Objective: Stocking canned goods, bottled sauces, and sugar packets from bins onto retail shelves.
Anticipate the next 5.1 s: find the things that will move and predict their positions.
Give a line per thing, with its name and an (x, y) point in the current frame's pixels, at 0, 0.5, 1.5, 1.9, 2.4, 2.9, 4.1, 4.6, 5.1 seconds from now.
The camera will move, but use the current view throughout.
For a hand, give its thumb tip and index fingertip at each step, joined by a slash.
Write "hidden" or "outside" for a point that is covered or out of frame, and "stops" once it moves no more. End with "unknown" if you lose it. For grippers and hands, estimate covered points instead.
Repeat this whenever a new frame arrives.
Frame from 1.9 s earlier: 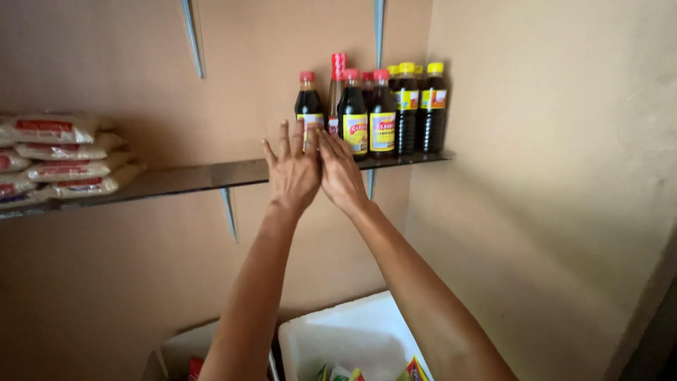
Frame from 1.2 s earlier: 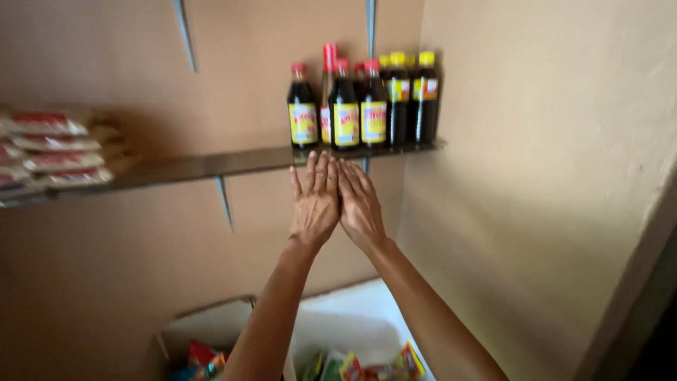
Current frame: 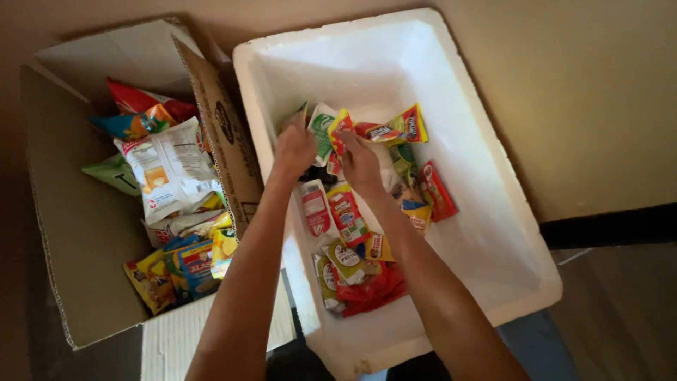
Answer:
dark sauce bottle with red cap and yellow label: (316, 174) (314, 162) (312, 145) (317, 147) (322, 145) (323, 143) (358, 131) (349, 146) (374, 187)
green and yellow condiment pouch: (297, 119) (298, 119) (295, 117) (298, 117) hidden hidden (294, 168) stops
red and yellow Papa ketchup pouch: (341, 135) (323, 139) (323, 139) (323, 139) (323, 139) (323, 139) (323, 139) (323, 139) hidden
left hand: (308, 129)/(307, 111) (290, 113)/(273, 108) (286, 113)/(286, 108) (290, 114)/(291, 108) (293, 112)/(298, 103) (295, 108)/(299, 100) (355, 143)/(348, 108) (334, 127)/(352, 136) (375, 153)/(391, 175)
right hand: (346, 150)/(337, 131) (309, 163)/(311, 143) (290, 169)/(311, 151) (297, 163)/(313, 149) (302, 178)/(312, 170) (306, 166)/(313, 162) (367, 152)/(379, 125) (381, 142)/(380, 136) (409, 138)/(409, 120)

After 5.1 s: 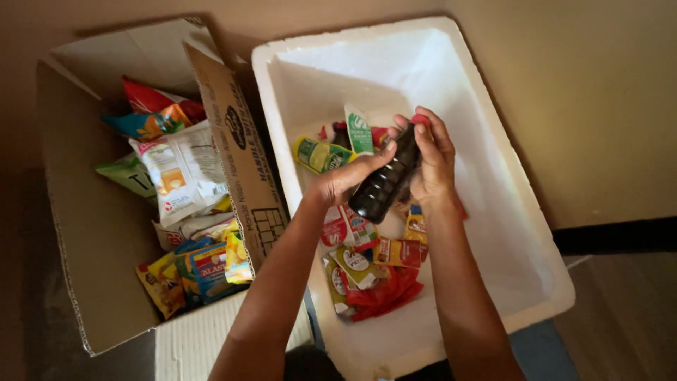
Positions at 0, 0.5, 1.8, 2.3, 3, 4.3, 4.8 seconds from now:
dark sauce bottle with red cap and yellow label: (388, 173) (381, 164) (377, 126) (372, 115) (448, 9) hidden hidden
left hand: (389, 140)/(402, 163) (372, 129)/(398, 161) (376, 122)/(359, 102) (374, 125)/(362, 94) (441, 45)/outside unknown
right hand: (422, 125)/(421, 108) (424, 121)/(415, 102) (376, 139)/(374, 129) (366, 141)/(376, 108) (408, 48)/(434, 4) unknown

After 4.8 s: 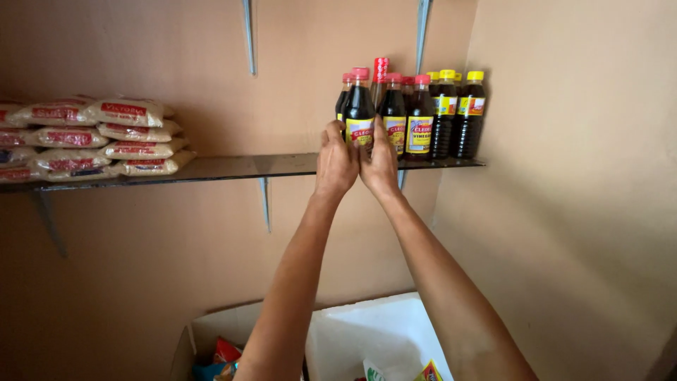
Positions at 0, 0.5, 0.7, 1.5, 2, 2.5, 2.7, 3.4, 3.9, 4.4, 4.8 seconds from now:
left hand: (352, 143)/(337, 121) (357, 146)/(346, 127) (356, 153)/(356, 130) (359, 162)/(359, 138) (361, 158)/(362, 132) (366, 165)/(366, 141) (378, 179)/(379, 157) (389, 334)/(394, 303) outside/(394, 365) outside/(362, 379) (350, 380)/(340, 375)
right hand: (358, 143)/(379, 112) (365, 149)/(378, 119) (360, 158)/(361, 141) (354, 181)/(363, 150) (356, 175)/(365, 146) (360, 184)/(370, 149) (368, 189)/(379, 161) (385, 336)/(393, 306) outside/(396, 370) outside outside

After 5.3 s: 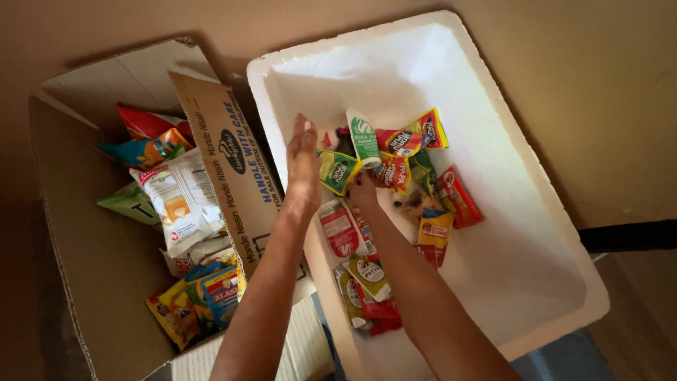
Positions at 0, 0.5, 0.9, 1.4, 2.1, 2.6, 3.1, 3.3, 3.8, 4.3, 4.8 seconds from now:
dark sauce bottle with red cap and red label: (348, 150) (344, 153) (346, 178) (349, 170) (362, 170) (372, 191) (372, 190) (371, 185) (361, 178) (369, 162) (369, 146)
left hand: (310, 125)/(298, 115) (312, 123)/(303, 112) (319, 123)/(307, 109) (360, 166)/(346, 156) (364, 166)/(351, 140) (377, 187)/(368, 160) (376, 191)/(372, 157) (372, 179)/(367, 157) (349, 150)/(367, 156) (376, 171)/(357, 125) (380, 171)/(353, 119)
right hand: (348, 181)/(351, 170) (327, 181)/(334, 172) (343, 176)/(343, 176) (352, 206)/(365, 177) (379, 183)/(379, 177) (388, 172)/(381, 172) (387, 173)/(382, 166) (390, 165)/(381, 167) (393, 161)/(381, 166) (372, 181)/(369, 153) (357, 173)/(382, 128)

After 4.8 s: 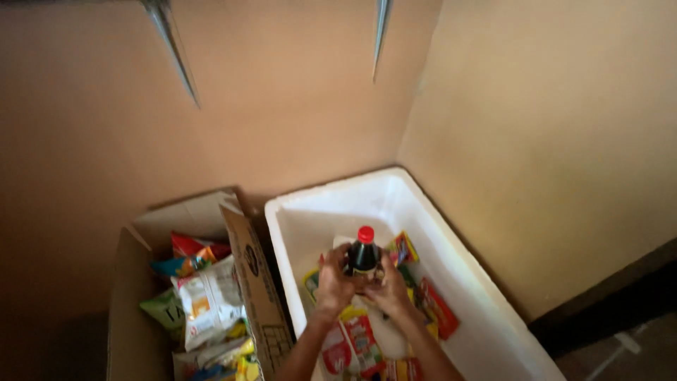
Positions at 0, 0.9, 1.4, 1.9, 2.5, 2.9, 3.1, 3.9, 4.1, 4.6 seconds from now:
dark sauce bottle with red cap and red label: (363, 259) (338, 76) outside outside outside outside outside outside outside outside
left hand: (370, 276)/(348, 240) (349, 120)/(311, 38) outside outside outside outside outside outside outside outside
right hand: (356, 281)/(372, 246) (331, 113)/(367, 52) outside outside outside outside outside outside outside outside

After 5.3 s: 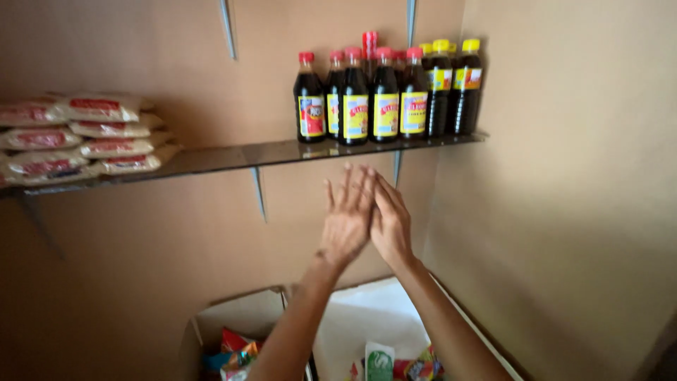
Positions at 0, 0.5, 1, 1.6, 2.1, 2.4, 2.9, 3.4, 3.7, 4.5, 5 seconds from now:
left hand: (371, 206)/(369, 171) (403, 334)/(400, 300) outside/(392, 356) outside outside stops
right hand: (375, 200)/(371, 176) (407, 330)/(404, 304) (400, 377)/(397, 350) outside outside outside outside outside outside outside outside

